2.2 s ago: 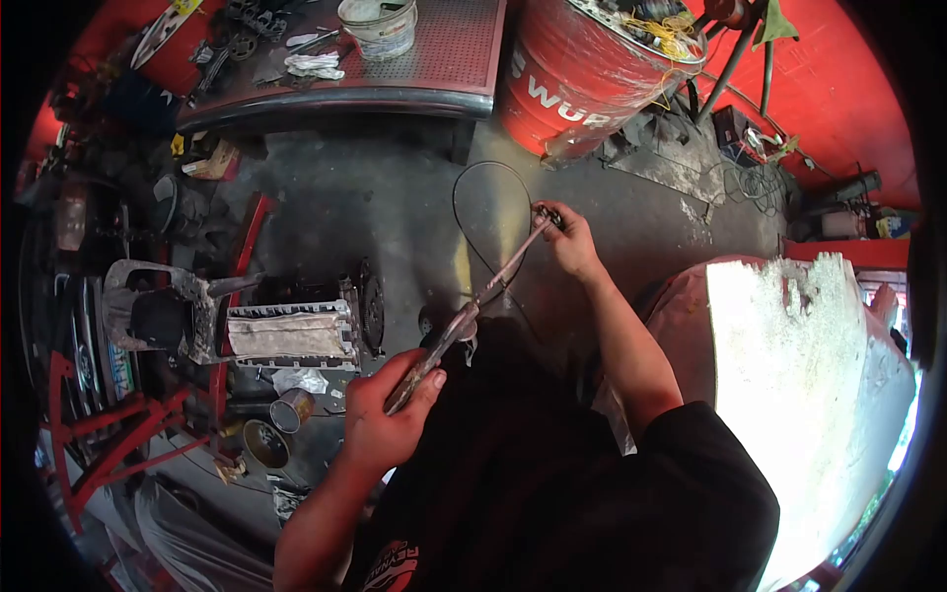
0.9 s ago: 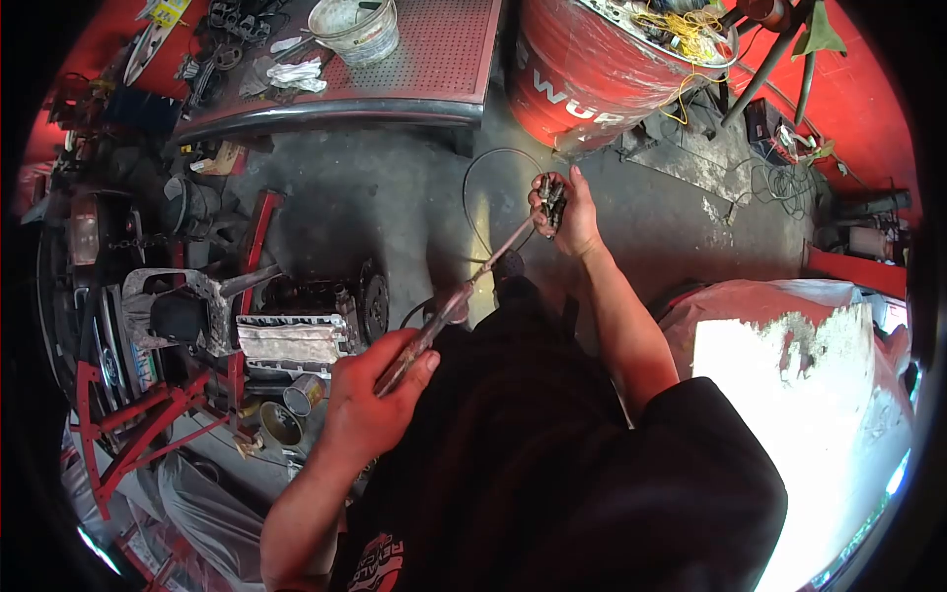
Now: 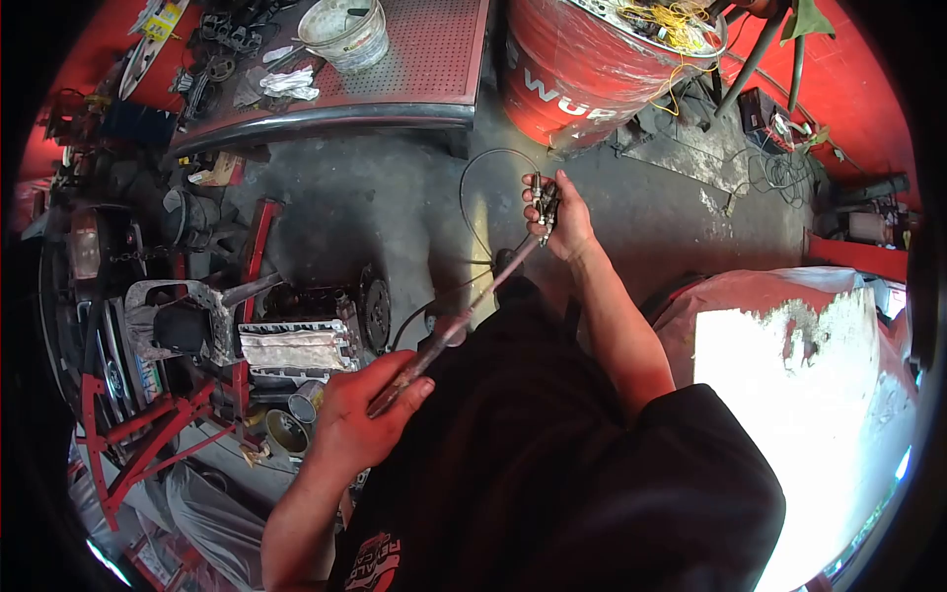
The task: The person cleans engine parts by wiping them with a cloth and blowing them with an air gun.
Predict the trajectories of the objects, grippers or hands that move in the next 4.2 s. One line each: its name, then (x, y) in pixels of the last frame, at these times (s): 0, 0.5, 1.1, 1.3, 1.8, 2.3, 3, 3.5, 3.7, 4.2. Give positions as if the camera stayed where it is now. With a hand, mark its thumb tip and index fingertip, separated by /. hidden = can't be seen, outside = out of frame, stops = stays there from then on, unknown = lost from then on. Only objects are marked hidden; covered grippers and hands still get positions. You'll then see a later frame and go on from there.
long-nozzle air blow gun: (451, 333) (320, 236) (437, 35) (416, 26) stops
white wiping cloth: (289, 84) (289, 84) (289, 84) (289, 84) (295, 84) (388, 44) (426, 49) (359, 127) (364, 182) (364, 108)
bunch of small metal engine parts: (545, 204) (537, 165) (467, 173) (463, 165) (382, 71) hidden hidden (396, 74) (386, 83) (379, 65)
left hand: (429, 383)/(420, 362) (334, 283)/(323, 257) (427, 47)/(423, 34) (417, 47)/(414, 30) (278, 77)/(273, 71) (360, 34)/(353, 31) (396, 54)/(392, 57) (335, 128)/(342, 139) (339, 172)/(347, 185) (361, 108)/(331, 107)
right hand: (561, 171)/(532, 183) (537, 134)/(520, 139) (467, 155)/(466, 157) (464, 152)/(468, 149) (375, 66)/(380, 69) (377, 42)/(376, 48) (415, 42)/(402, 61) (399, 78)/(389, 76) (395, 79)/(380, 79) (355, 81)/(341, 109)

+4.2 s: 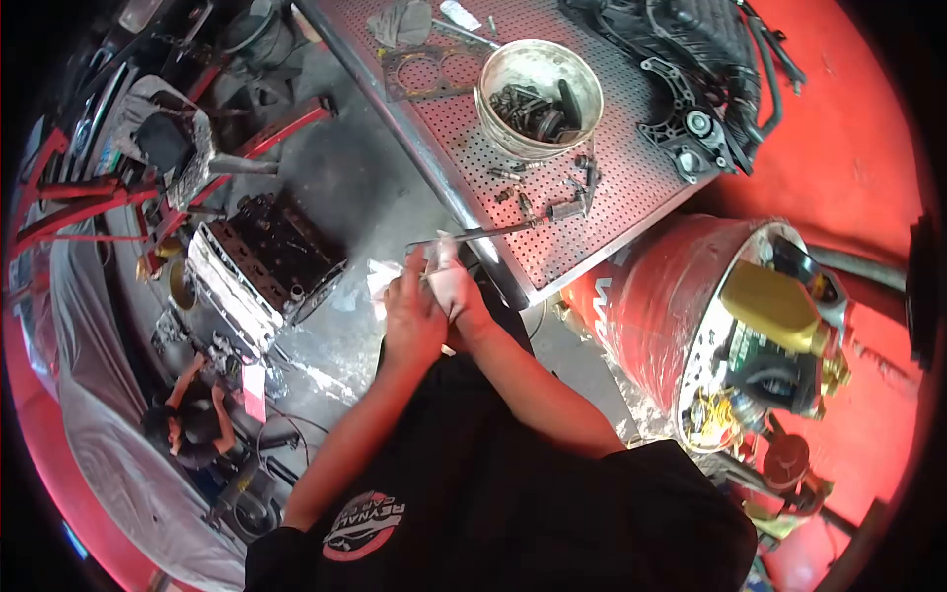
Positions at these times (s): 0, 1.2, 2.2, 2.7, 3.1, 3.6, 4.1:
white wiping cloth: (441, 281) (427, 293) (500, 249) (429, 285) (471, 273) (415, 329) (397, 274)
bunch of small metal engine parts: (511, 186) (511, 186) (511, 186) (511, 186) (511, 186) (506, 172) (439, 241)
left hand: (435, 297)/(413, 252) (401, 336)/(409, 304) (468, 278)/(464, 261) (412, 257)/(423, 253) (463, 276)/(455, 249) (391, 325)/(402, 309) (395, 283)/(392, 271)
right hand: (460, 256)/(421, 260) (435, 279)/(419, 289) (521, 215)/(492, 224) (431, 283)/(428, 239) (472, 227)/(462, 255) (502, 177)/(511, 161) (453, 247)/(449, 239)

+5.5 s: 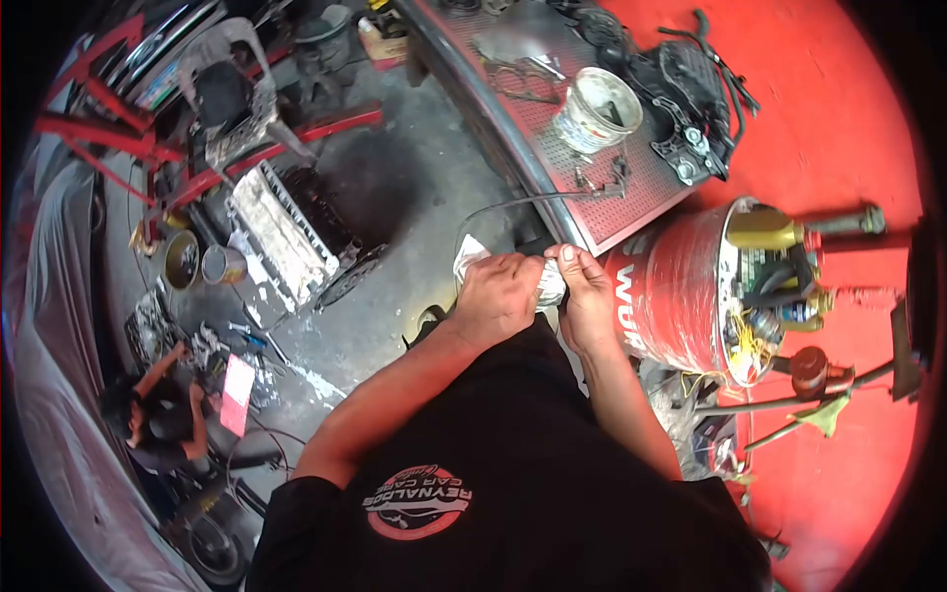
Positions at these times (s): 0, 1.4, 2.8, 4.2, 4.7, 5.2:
white wiping cloth: (540, 280) (603, 178) (528, 180) (621, 168) (637, 204) (585, 169)
bunch of small metal engine parts: hidden (599, 167) (555, 184) (636, 168) (661, 191) (656, 182)
left hand: (528, 280)/(542, 258) (597, 165)/(594, 165) (544, 145)/(538, 146) (632, 149)/(621, 150) (649, 184)/(647, 190) (590, 142)/(593, 148)
right hand: (571, 249)/(553, 249) (597, 159)/(587, 168) (566, 190)/(568, 187) (646, 158)/(636, 160) (666, 187)/(662, 191) (664, 180)/(654, 180)

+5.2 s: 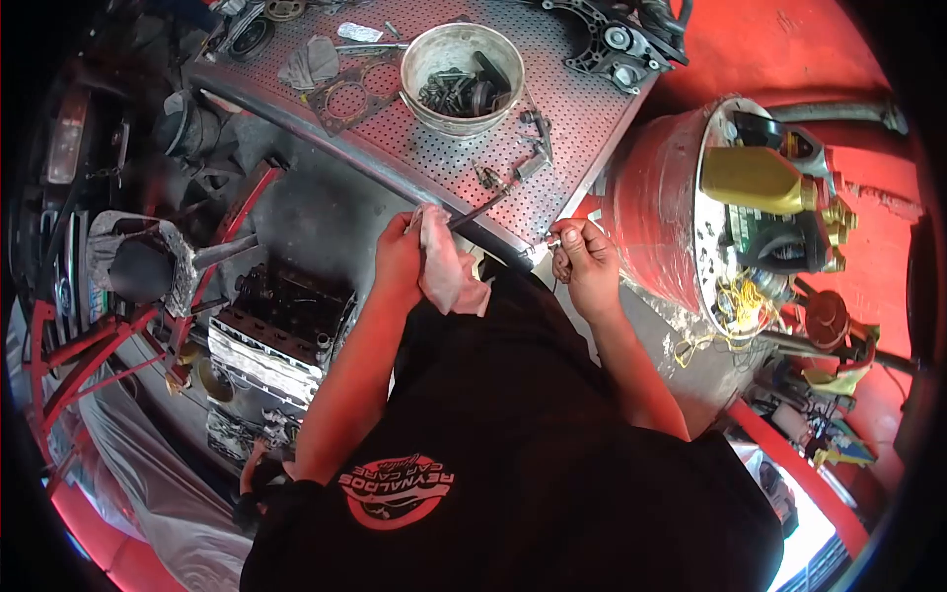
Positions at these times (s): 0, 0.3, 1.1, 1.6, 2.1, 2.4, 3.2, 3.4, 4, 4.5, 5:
white wiping cloth: (448, 266) (516, 262) (460, 305) (448, 258) (407, 264) (412, 289) (412, 316) (425, 316) (509, 273) (449, 262) (475, 266)
bunch of small metal engine parts: (553, 241) (523, 225) (476, 177) (459, 231) (409, 269) (406, 279) (402, 336) (431, 304) (542, 247) (561, 234) (514, 280)
left hand: (442, 215)/(450, 218) (499, 240)/(492, 238) (417, 286)/(418, 280) (425, 286)/(416, 262) (349, 251)/(349, 263) (371, 306)/(361, 289) (345, 298)/(352, 297) (397, 326)/(394, 308) (506, 264)/(503, 257) (477, 253)/(477, 240) (470, 242)/(480, 250)
right hand: (566, 229)/(552, 232) (528, 206)/(518, 218) (477, 184)/(477, 170) (443, 227)/(443, 231) (388, 267)/(393, 269) (384, 277)/(388, 279) (391, 334)/(395, 324) (416, 304)/(418, 298) (518, 255)/(512, 250) (544, 239)/(535, 234) (508, 296)/(502, 278)

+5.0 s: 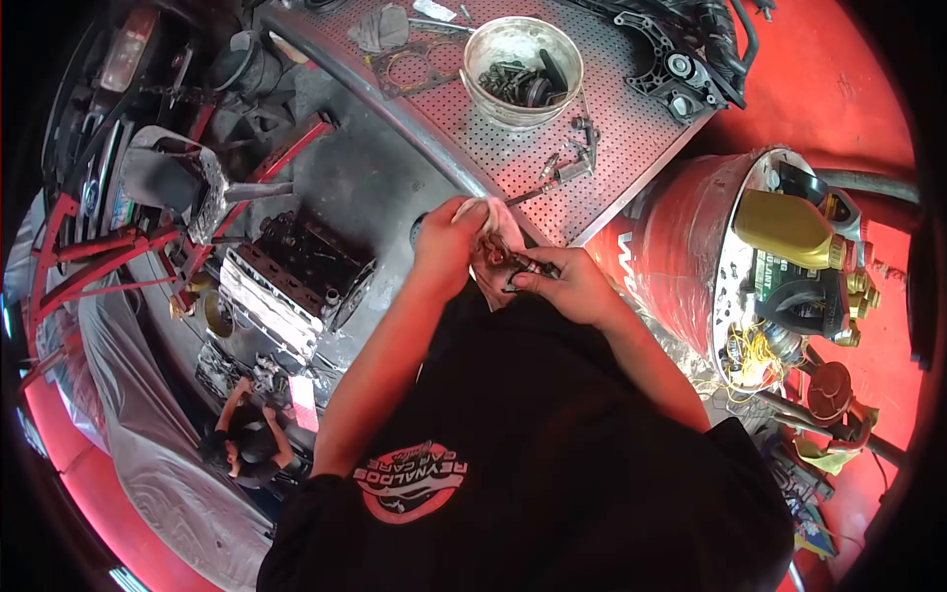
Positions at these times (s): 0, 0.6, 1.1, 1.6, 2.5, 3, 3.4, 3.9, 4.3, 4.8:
long-nozzle air blow gun: (587, 152) (587, 152) (587, 152) (587, 152) (587, 152) (587, 152) (587, 152) (584, 133) (614, 202) (400, 506)
white wiping cloth: (496, 249) (515, 206) (466, 257) (455, 328) (455, 352) (452, 376) (515, 185) (491, 149) stops
bunch of small metal engine parts: (530, 266) (545, 241) (571, 199) (548, 166) (419, 356) (452, 407) (573, 379) (666, 269) (671, 307) (606, 416)
left hand: (495, 218)/(503, 228) (520, 241)/(525, 217) (452, 228)/(454, 230) (424, 313)/(436, 307) (397, 330)/(408, 325) (426, 394)/(432, 388) (510, 214)/(511, 201) (578, 161)/(574, 138) (574, 248)/(593, 217) (363, 522)/(360, 499)
right hand: (520, 280)/(519, 263) (541, 211)/(530, 219) (549, 199)/(546, 201) (543, 156)/(561, 156) (417, 343)/(419, 345) (445, 386)/(432, 386) (593, 362)/(570, 355) (666, 263)/(660, 248) (673, 298)/(671, 278) (600, 412)/(605, 394)

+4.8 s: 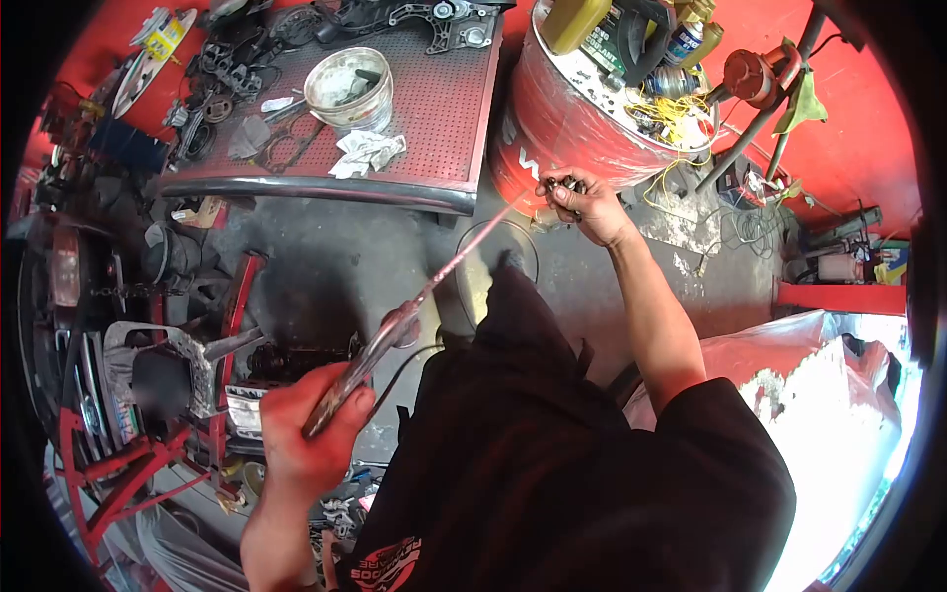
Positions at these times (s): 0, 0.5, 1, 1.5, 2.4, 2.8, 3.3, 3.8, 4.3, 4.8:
long-nozzle air blow gun: (394, 329) (434, 387) (473, 389) (478, 405) (503, 459) (513, 463) (472, 440) (462, 412) (437, 127) (422, 58)
bunch of small metal engine parts: (564, 192) (584, 226) (604, 229) (593, 225) (596, 257) (599, 255) (583, 257) (555, 233) (531, 119) (528, 145)
left hand: (369, 394)/(360, 377) (404, 432)/(396, 414) (438, 423)/(427, 408) (443, 437)/(438, 422) (466, 478)/(457, 451) (473, 480)/(461, 463) (434, 463)/(426, 449) (427, 437)/(419, 423) (440, 211)/(424, 200) (455, 97)/(437, 81)
right hand: (553, 190)/(543, 177) (571, 236)/(564, 217) (589, 239)/(582, 217) (581, 228)/(578, 209) (648, 216)/(571, 217) (628, 219)/(575, 230) (599, 215)/(570, 235) (568, 188)/(538, 215) (523, 97)/(517, 96) (519, 138)/(515, 140)

